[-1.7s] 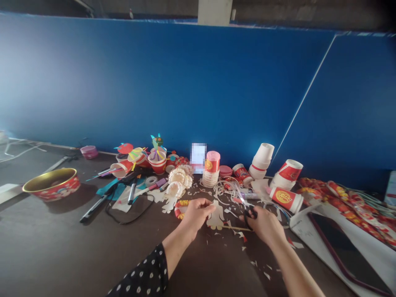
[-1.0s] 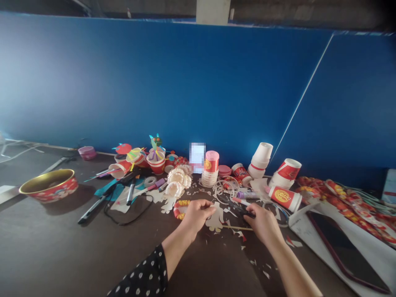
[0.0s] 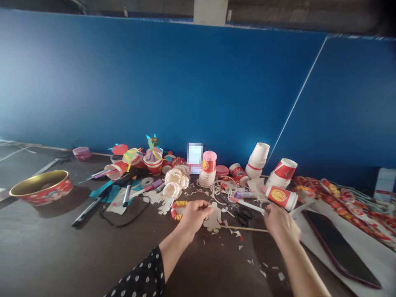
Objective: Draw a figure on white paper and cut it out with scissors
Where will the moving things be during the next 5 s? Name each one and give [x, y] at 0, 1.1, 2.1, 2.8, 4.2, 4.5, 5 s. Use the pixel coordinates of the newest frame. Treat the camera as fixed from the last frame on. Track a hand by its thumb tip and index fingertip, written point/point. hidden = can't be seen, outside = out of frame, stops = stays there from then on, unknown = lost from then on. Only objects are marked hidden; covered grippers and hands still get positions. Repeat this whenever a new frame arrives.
white paper cutout figure: [213, 218] [217, 220] [220, 226] [221, 229] [220, 222] [222, 228] [223, 231]
white tape roll: [270, 211] [256, 199] [241, 210] [244, 210] [249, 205] [245, 211] [245, 213]
left hand: [215, 208]/[214, 209] [217, 212]/[215, 205] [228, 221]/[225, 217] [226, 220]/[229, 221] [224, 220]/[222, 206] [230, 222]/[222, 211] [233, 222]/[224, 217]
right hand: [267, 210]/[264, 210] [263, 198]/[262, 201] [233, 210]/[226, 209] [228, 214]/[223, 206] [234, 208]/[234, 209] [231, 213]/[230, 214] [230, 213]/[228, 215]

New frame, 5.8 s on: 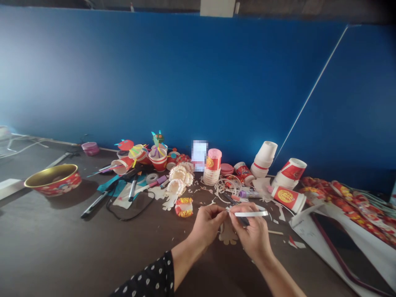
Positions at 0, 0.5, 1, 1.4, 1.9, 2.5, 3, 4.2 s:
white tape roll: [251, 214] [253, 216] [253, 215] [252, 215] [252, 214] [241, 208] [240, 207] [247, 205]
left hand: [230, 211]/[230, 217] [227, 208]/[228, 213] [227, 209]/[229, 212] [228, 209]/[228, 215] [228, 209]/[225, 214] stops
right hand: [233, 212]/[231, 214] [235, 213]/[231, 210] [236, 211]/[233, 210] [234, 212]/[232, 211] [235, 213]/[231, 210] [230, 215]/[226, 210] [229, 216]/[224, 211] [244, 202]/[239, 199]

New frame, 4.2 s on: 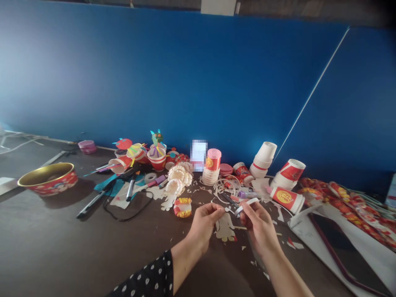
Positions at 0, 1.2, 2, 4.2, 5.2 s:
white paper cutout figure: [225, 227] [225, 223] [222, 219] [220, 215] [220, 219]
white tape roll: [247, 205] [269, 214] [274, 220] stops
left hand: [227, 207]/[222, 213] [226, 208]/[223, 206] [224, 206]/[222, 204] [198, 174]/[197, 173] [220, 203]/[218, 207]
right hand: [243, 202]/[238, 200] [265, 220]/[264, 219] [222, 220]/[222, 227] [219, 219]/[223, 227] [218, 218]/[218, 224]

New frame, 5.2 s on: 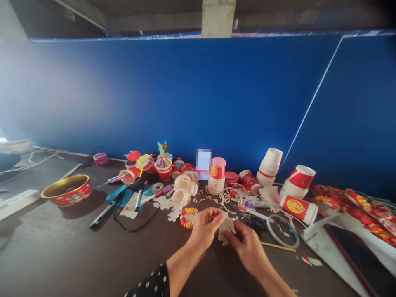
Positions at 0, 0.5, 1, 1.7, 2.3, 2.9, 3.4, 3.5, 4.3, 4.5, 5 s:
white paper cutout figure: [227, 230] [226, 236] [226, 237] [226, 239] [222, 231] stops
purple glue stick: [256, 204] [256, 204] [256, 204] [257, 206] [253, 203] [230, 217] [239, 210] [236, 213] [229, 217] [234, 213] [230, 217]
left hand: [226, 214]/[224, 217] [226, 218]/[225, 225] [226, 220]/[225, 228] [226, 228]/[229, 221] [226, 221]/[224, 216] [225, 220]/[225, 220] [223, 219]/[221, 216] stops
right hand: [225, 230]/[226, 236] [230, 225]/[231, 239] [266, 209]/[260, 204] [262, 209]/[255, 202] [250, 206]/[252, 198] [229, 220]/[227, 211] [236, 213]/[237, 205] [233, 216]/[233, 207] [229, 221]/[226, 211] [232, 215]/[232, 207] [228, 220]/[227, 211]

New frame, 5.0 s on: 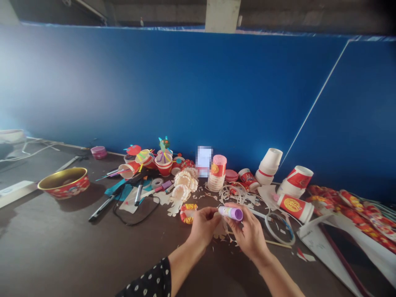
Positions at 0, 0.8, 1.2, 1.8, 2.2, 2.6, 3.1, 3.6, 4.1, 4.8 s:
purple glue stick: [231, 213] [257, 201] stops
left hand: [224, 213]/[223, 213] [221, 214]/[221, 212] [221, 215]/[221, 212] [221, 216]/[220, 207] [221, 214]/[219, 206] [221, 212]/[221, 210] [221, 212]/[221, 217] [222, 212]/[221, 220] [221, 212]/[220, 218] [221, 212]/[221, 212]
right hand: [228, 216]/[227, 207] [263, 205]/[258, 195] [260, 207]/[256, 198] [260, 209]/[258, 198] [226, 212]/[224, 209] [222, 215]/[218, 214] [222, 215]/[218, 217] [222, 215]/[222, 221] [223, 216]/[223, 221] [225, 214]/[224, 221]

